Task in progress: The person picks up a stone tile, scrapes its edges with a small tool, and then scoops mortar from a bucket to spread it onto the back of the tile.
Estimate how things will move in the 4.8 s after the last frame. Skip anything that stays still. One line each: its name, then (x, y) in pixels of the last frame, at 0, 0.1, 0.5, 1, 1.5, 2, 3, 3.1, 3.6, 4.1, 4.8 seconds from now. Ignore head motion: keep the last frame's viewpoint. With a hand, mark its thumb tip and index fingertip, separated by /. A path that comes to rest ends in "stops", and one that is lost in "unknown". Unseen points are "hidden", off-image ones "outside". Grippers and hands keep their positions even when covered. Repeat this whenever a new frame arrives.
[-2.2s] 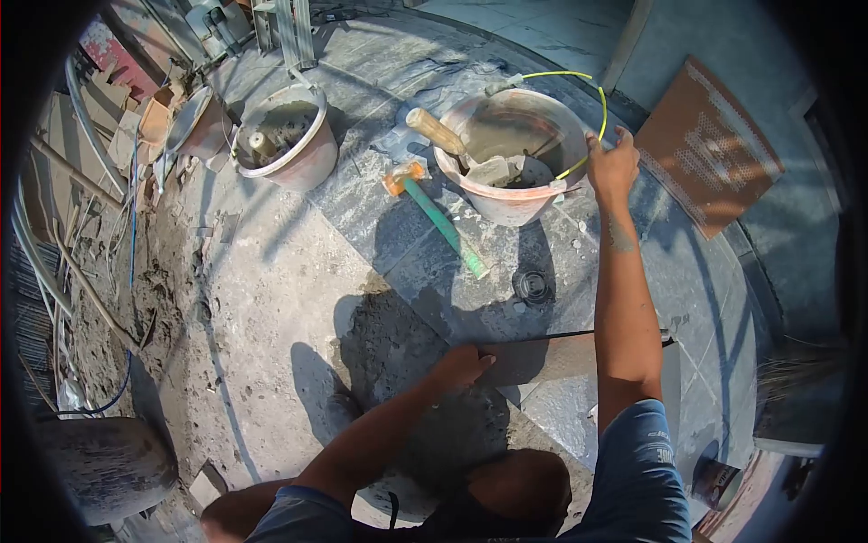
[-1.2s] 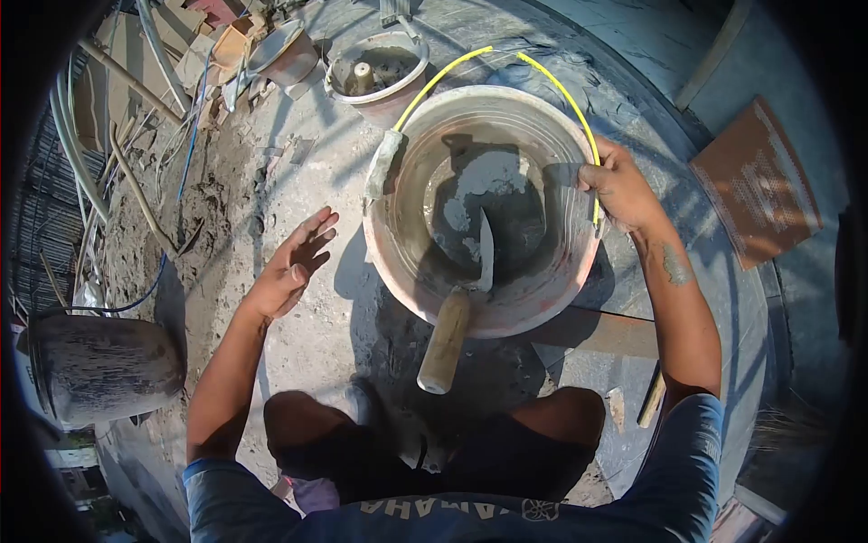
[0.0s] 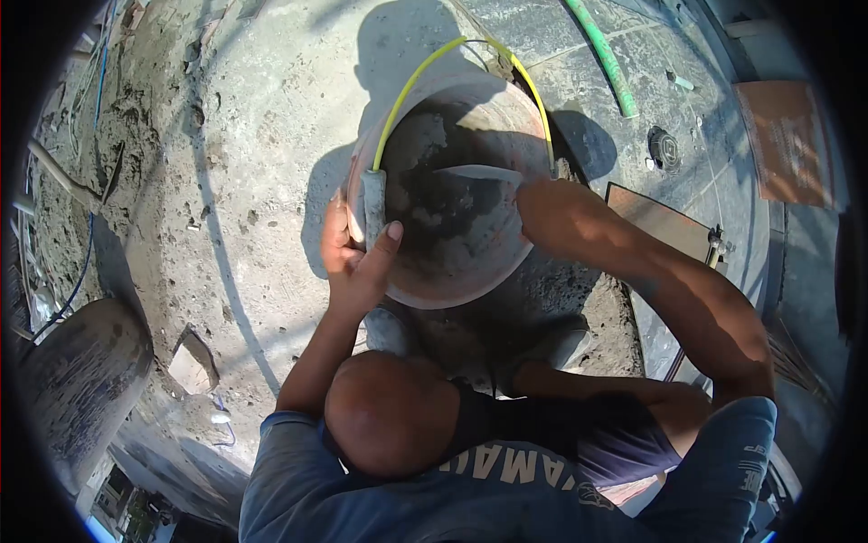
pink mortar bucket with yellow handle: (450, 193) (455, 192) (453, 190) (461, 196) (476, 202) (466, 196) (469, 195) (470, 195) (466, 195) (484, 204) (480, 202)
trowel with wooden handle: (513, 183) (487, 205) (500, 214) (514, 221) (509, 249) (491, 234) (502, 220) (522, 189) (537, 202) (453, 232) (513, 240)
left hand: (393, 223)/(357, 169) (402, 227)/(367, 168) (390, 214)/(361, 164) (403, 220)/(374, 166) (419, 227)/(393, 165) (395, 219)/(368, 158) (405, 214)/(389, 158) (407, 216)/(389, 160) (403, 217)/(378, 159) (425, 217)/(411, 152) (432, 217)/(422, 149)
right hand: (528, 236)/(531, 223) (508, 254)/(509, 244) (537, 270)/(535, 261) (548, 270)/(549, 265) (513, 273)/(522, 281) (499, 287)/(503, 281) (523, 268)/(525, 265) (547, 250)/(548, 245) (551, 244)/(551, 239) (474, 284)/(477, 271) (527, 262)/(542, 276)

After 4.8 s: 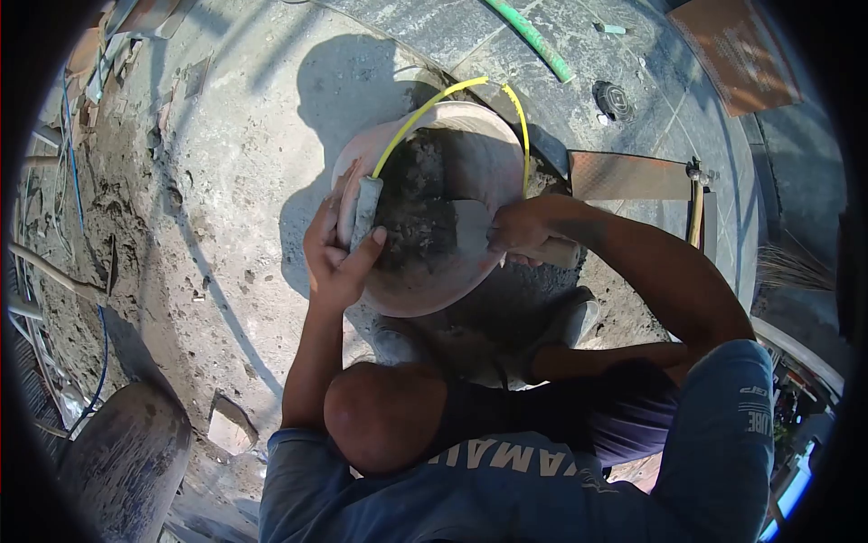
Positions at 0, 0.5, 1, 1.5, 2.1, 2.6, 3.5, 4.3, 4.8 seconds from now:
pink mortar bucket with yellow handle: (429, 209) (401, 192) (404, 197) (412, 195) (424, 204) (440, 214) (420, 198) (448, 202) (432, 211)
trowel with wooden handle: (486, 233) (386, 255) (499, 189) (488, 212) (477, 155) (491, 173) (411, 224) (500, 242) (496, 215)
left hand: (386, 235)/(362, 178) (329, 225)/(308, 185) (355, 225)/(328, 181) (369, 218)/(339, 171) (369, 232)/(343, 181) (411, 240)/(388, 182) (354, 232)/(332, 190) (406, 222)/(382, 167) (415, 235)/(386, 179)
right hand: (501, 250)/(519, 259) (399, 248)/(388, 268) (511, 245)/(518, 234) (513, 256)/(516, 253) (485, 219)/(496, 222) (511, 217)/(512, 219) (426, 219)/(410, 233) (524, 283)/(528, 275) (528, 250)/(529, 236)

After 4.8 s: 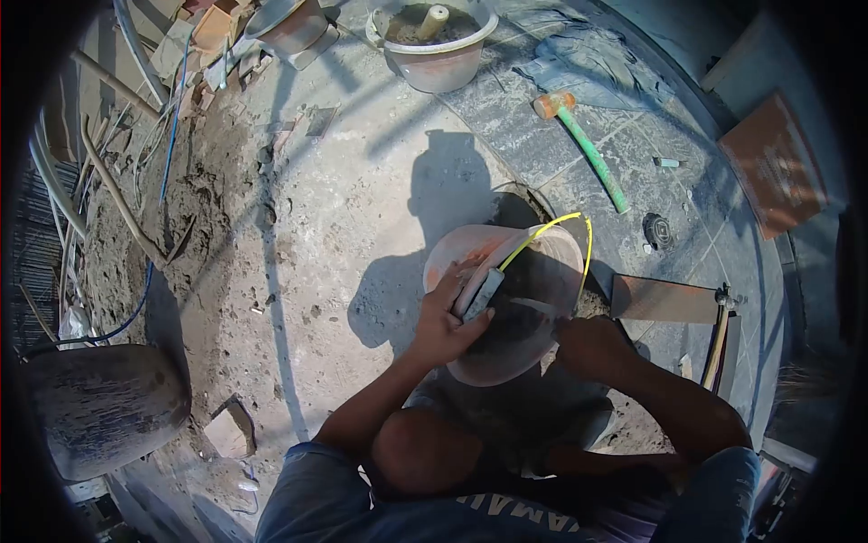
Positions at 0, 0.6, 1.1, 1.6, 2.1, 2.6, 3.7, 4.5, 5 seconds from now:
pink mortar bucket with yellow handle: (505, 299) (482, 291) (481, 295) (477, 292) (482, 296) (496, 294) (485, 294) (507, 293) (515, 291)
trowel with wooden handle: (547, 315) (513, 342) (487, 322) (518, 296) (534, 288) (537, 301) (547, 298) (480, 334) (532, 297)
left hand: (488, 313)/(478, 267) (459, 314)/(449, 268) (446, 308)/(432, 263) (441, 308)/(423, 265) (438, 317)/(423, 277) (453, 306)/(444, 260) (475, 326)/(474, 273) (454, 302)/(443, 258) (467, 298)/(460, 266)
right hand: (565, 346)/(568, 336) (518, 367)/(519, 370) (482, 333)/(480, 336) (526, 342)/(532, 323) (533, 344)/(531, 331) (519, 299)/(519, 308) (558, 342)/(563, 333) (479, 342)/(479, 348) (532, 350)/(538, 336)

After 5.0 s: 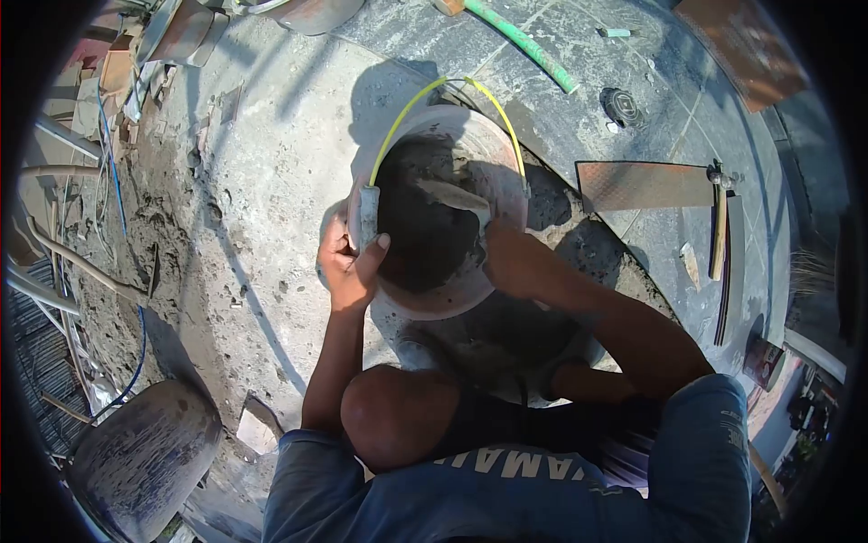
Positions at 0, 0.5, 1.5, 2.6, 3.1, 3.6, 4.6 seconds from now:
pink mortar bucket with yellow handle: (438, 212) (444, 218) (433, 228) (409, 200) (398, 206) (394, 212) (433, 221)
trowel with wooden handle: (476, 210) (477, 231) (491, 270) (486, 240) (514, 282) (577, 274) (542, 242)
left hand: (381, 236)/(366, 202) (399, 245)/(374, 201) (388, 262)/(363, 215) (340, 209)/(328, 184) (336, 222)/(323, 202) (326, 238)/(318, 223) (403, 254)/(375, 213)
right hand: (490, 272)/(495, 253) (495, 285)/(504, 273) (506, 300)/(520, 303) (517, 274)/(522, 262) (533, 300)/(532, 280) (584, 306)/(577, 294) (569, 257)/(594, 246)

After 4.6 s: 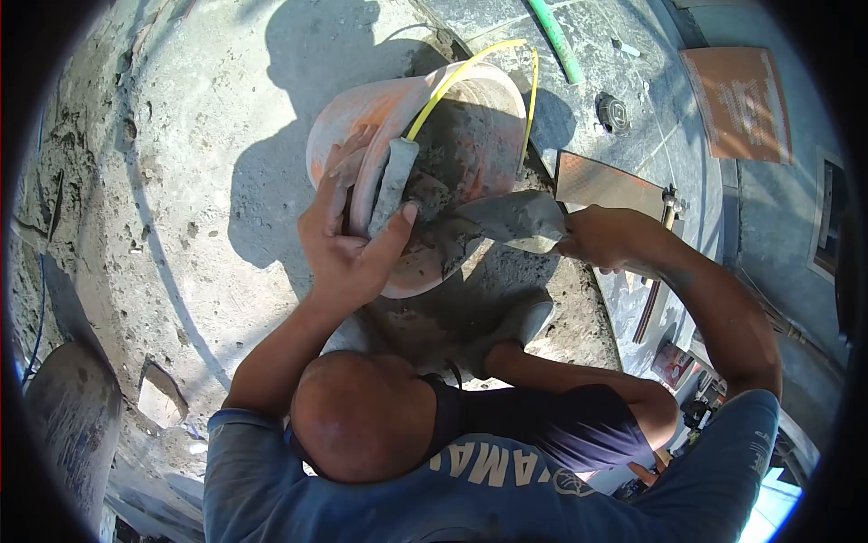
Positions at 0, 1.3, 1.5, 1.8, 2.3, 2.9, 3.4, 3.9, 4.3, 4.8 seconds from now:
pink mortar bucket with yellow handle: (418, 174) (347, 169) (342, 171) stops
trowel with wooden handle: (529, 224) (504, 256) (597, 264) (609, 284) (600, 304) (609, 304) (628, 303) (608, 283) (577, 275) (576, 323)
long brown-backed tile strip: (610, 187) (610, 187) (610, 187) (610, 187) (628, 198) (634, 221) (626, 232) (651, 236) stops
left hand: (402, 211)/(375, 149) (245, 203)/(241, 184) (222, 198)/(197, 181) (543, 150)/(541, 99) (587, 213)/(605, 164) (593, 262)/(594, 239) (606, 265)/(597, 239) (644, 220)/(640, 234) (646, 223)/(644, 232) (638, 214)/(633, 230)
right hand: (559, 246)/(581, 240) (545, 302)/(549, 305) (617, 313)/(619, 318) (613, 332)/(607, 328) (597, 344)/(591, 339) (609, 340)/(599, 329) (620, 338)/(615, 338) (595, 303)/(605, 294) (569, 292)/(580, 284) (569, 334)/(579, 327)

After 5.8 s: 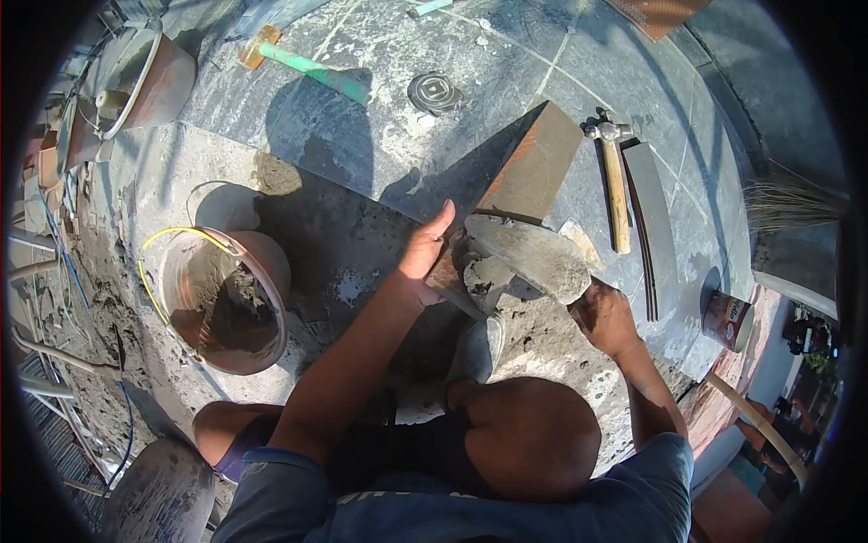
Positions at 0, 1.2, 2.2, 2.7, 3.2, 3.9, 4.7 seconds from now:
trowel with wooden handle: (545, 263) (544, 338) (264, 305) (246, 290) (256, 343) (515, 280) (553, 230)
long brown-backed tile strip: (510, 204) (500, 199) (442, 208) (442, 208) (442, 208) (442, 208) (476, 183)
left hand: (445, 198)/(490, 223) (435, 189)/(478, 211) (131, 344)/(146, 338) (184, 331)/(172, 291) (181, 318)/(173, 285) (232, 348)/(228, 337) (363, 216)/(412, 214)
right hand: (570, 308)/(580, 297) (541, 365)/(542, 349) (306, 377)/(337, 356) (262, 307)/(270, 297) (271, 368)/(289, 365) (541, 344)/(539, 338) (551, 289)/(557, 288)

